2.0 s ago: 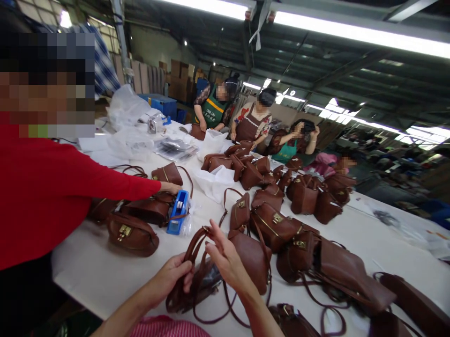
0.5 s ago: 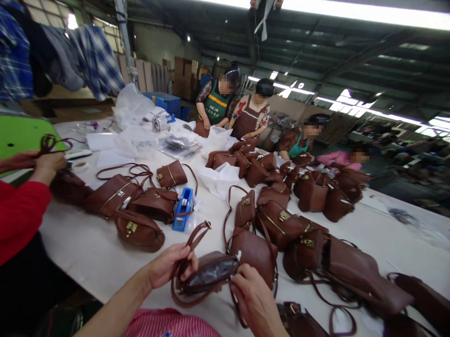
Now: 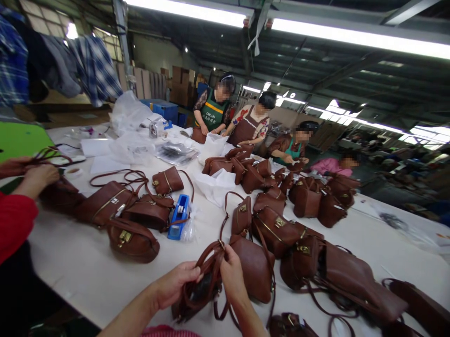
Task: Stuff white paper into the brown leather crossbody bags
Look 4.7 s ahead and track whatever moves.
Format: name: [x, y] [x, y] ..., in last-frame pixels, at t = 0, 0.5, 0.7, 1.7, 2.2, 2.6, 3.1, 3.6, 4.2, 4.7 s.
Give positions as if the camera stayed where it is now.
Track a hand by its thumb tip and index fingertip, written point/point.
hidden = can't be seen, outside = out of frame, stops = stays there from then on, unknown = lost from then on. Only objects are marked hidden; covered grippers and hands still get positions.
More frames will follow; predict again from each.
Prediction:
brown leather crossbody bag: [200, 286] [200, 283] [201, 284] [207, 288] [203, 288] [200, 289] [208, 273] [193, 283] [188, 289] [187, 292]
left hand: [204, 269]/[207, 277] [205, 262]/[206, 270] [207, 264]/[207, 271] [211, 269]/[214, 276] [212, 270]/[216, 278] [205, 259]/[204, 270] [189, 244]/[187, 247] [197, 261]/[195, 269] [203, 272]/[195, 284] [199, 293]/[202, 289]
right hand: [216, 250]/[212, 253] [213, 249]/[210, 254] [214, 248]/[215, 255] [215, 247]/[216, 239] [213, 243]/[214, 231] [208, 269]/[211, 256] [185, 309]/[188, 280] [212, 290]/[205, 294] [194, 275]/[189, 276] [201, 272]/[198, 276]

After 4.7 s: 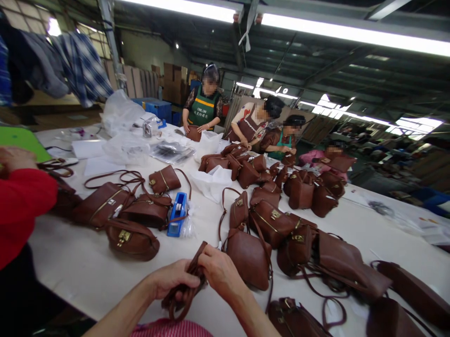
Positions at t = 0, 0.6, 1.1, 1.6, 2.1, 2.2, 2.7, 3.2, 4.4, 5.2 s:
brown leather crossbody bag: [188, 284] [188, 287] [199, 279] [204, 262] [202, 260] [199, 260] [201, 265] [194, 264] [196, 265] [194, 268]
white paper strip: [246, 299] [246, 299] [246, 299] [246, 299] [246, 292] [243, 287] [227, 285] [204, 281] hidden [200, 277]
left hand: [200, 284]/[203, 280] [191, 292]/[200, 281] [210, 277]/[205, 277] [203, 258]/[197, 264] [200, 255]/[194, 258] [199, 256]/[193, 258] [197, 276]/[200, 272] [196, 265]/[200, 258] [196, 275]/[192, 243] [197, 269]/[196, 276]
right hand: [201, 264]/[199, 269] [198, 276]/[199, 269] [203, 274]/[206, 268] [222, 233]/[220, 238] [254, 303]/[247, 300] [252, 298]/[247, 299] [201, 257]/[196, 268] [196, 262]/[197, 267] [197, 260]/[191, 265] [199, 266]/[198, 272]

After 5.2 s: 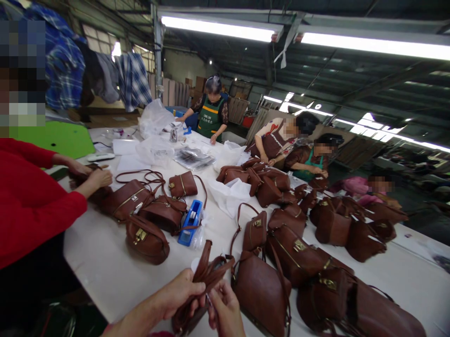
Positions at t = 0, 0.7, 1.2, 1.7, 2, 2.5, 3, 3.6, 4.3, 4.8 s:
white paper strip: [209, 301] [207, 288] [206, 285] [202, 294] [202, 293] [205, 294] [205, 299] [213, 283] [203, 259] [208, 270]
left hand: [207, 291]/[205, 298] [205, 320]/[205, 326] [205, 284]/[205, 292] [200, 282]/[203, 289] [199, 280]/[202, 287] [200, 287]/[204, 292] [201, 287]/[204, 293] [206, 327]/[218, 306] [209, 278]/[215, 264] [175, 287]/[182, 278]
right hand: [210, 288]/[207, 293] [214, 297]/[208, 299] [210, 284]/[207, 289] [203, 288]/[206, 305] [204, 286]/[205, 304] [205, 284]/[208, 297] [207, 279]/[207, 293] [212, 266]/[212, 274] [215, 281]/[218, 250] [217, 273]/[207, 269]

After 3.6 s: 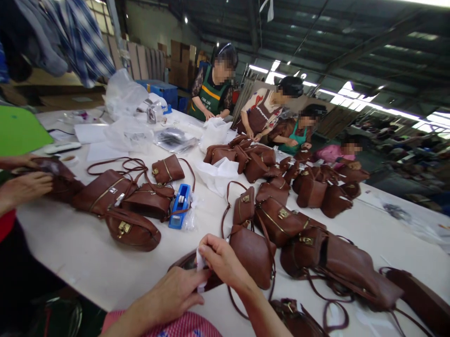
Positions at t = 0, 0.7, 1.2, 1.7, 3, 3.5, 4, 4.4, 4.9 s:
brown leather crossbody bag: [197, 269] [197, 266] [188, 271] [191, 269] [196, 271] [194, 277] [198, 280] [197, 278] [193, 274]
white paper strip: [200, 268] [186, 248] [198, 252] [195, 252] [196, 266] [193, 282] [198, 289] [198, 291] [195, 271]
left hand: [199, 304]/[209, 283] [198, 261]/[204, 246] [164, 275]/[171, 265] [179, 284]/[184, 270] [181, 278]/[190, 272] [183, 285]/[181, 287] unknown
right hand: [200, 250]/[200, 258] [204, 264]/[204, 234] [207, 253]/[198, 250] [206, 256]/[200, 259] [213, 269]/[201, 266] [203, 279]/[200, 283] [206, 289]/[206, 295] [202, 295]/[206, 297] [207, 269]/[202, 273]

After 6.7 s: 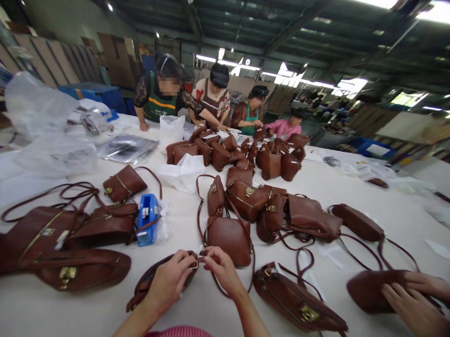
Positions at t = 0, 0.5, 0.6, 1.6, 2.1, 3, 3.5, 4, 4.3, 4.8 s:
brown leather crossbody bag: [163, 279] [172, 277] [171, 277] [169, 280] [168, 279] [157, 282] [151, 285] [153, 284] [158, 279] [148, 288]
white paper strip: [170, 283] [172, 282] [171, 282] [165, 274] [167, 281] hidden hidden hidden hidden [153, 290]
left hand: [188, 268]/[197, 267] [182, 256]/[183, 252] [181, 255]/[180, 251] [171, 278]/[178, 267] [172, 273]/[182, 260] [172, 283]/[182, 261] [172, 282]/[182, 259] [162, 289]/[177, 278] [176, 278]/[184, 274] [113, 306]/[127, 294]
right hand: [204, 258]/[207, 265] [205, 263]/[202, 266] [205, 267]/[202, 271] [201, 278]/[186, 280] [203, 262]/[192, 266] [192, 270]/[184, 274] [189, 259]/[187, 259] [189, 267]/[180, 269] [189, 263]/[182, 265] [170, 284]/[162, 276]

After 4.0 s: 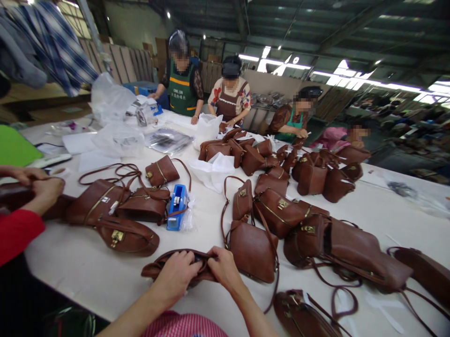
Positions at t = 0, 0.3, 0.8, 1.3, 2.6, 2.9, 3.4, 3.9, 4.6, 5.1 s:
brown leather crossbody bag: [180, 266] [184, 263] [177, 268] [179, 268] [184, 268] [190, 267] [192, 267] [190, 270] [186, 272] [183, 276]
left hand: [188, 273]/[201, 268] [200, 268]/[207, 267] [150, 273]/[160, 266] [152, 276]/[156, 270] [173, 272]/[180, 258] [191, 265]/[200, 246] [197, 278]/[201, 277] [199, 288]/[203, 276] [204, 292]/[217, 292] [208, 276]/[216, 279]
right hand: [213, 262]/[204, 261] [214, 258]/[207, 257] [195, 271]/[189, 262] [168, 270]/[162, 268] [215, 267]/[209, 265] [230, 262]/[225, 254] [224, 261]/[219, 258] [223, 265]/[218, 260] [219, 280]/[220, 288] [216, 282]/[209, 286]

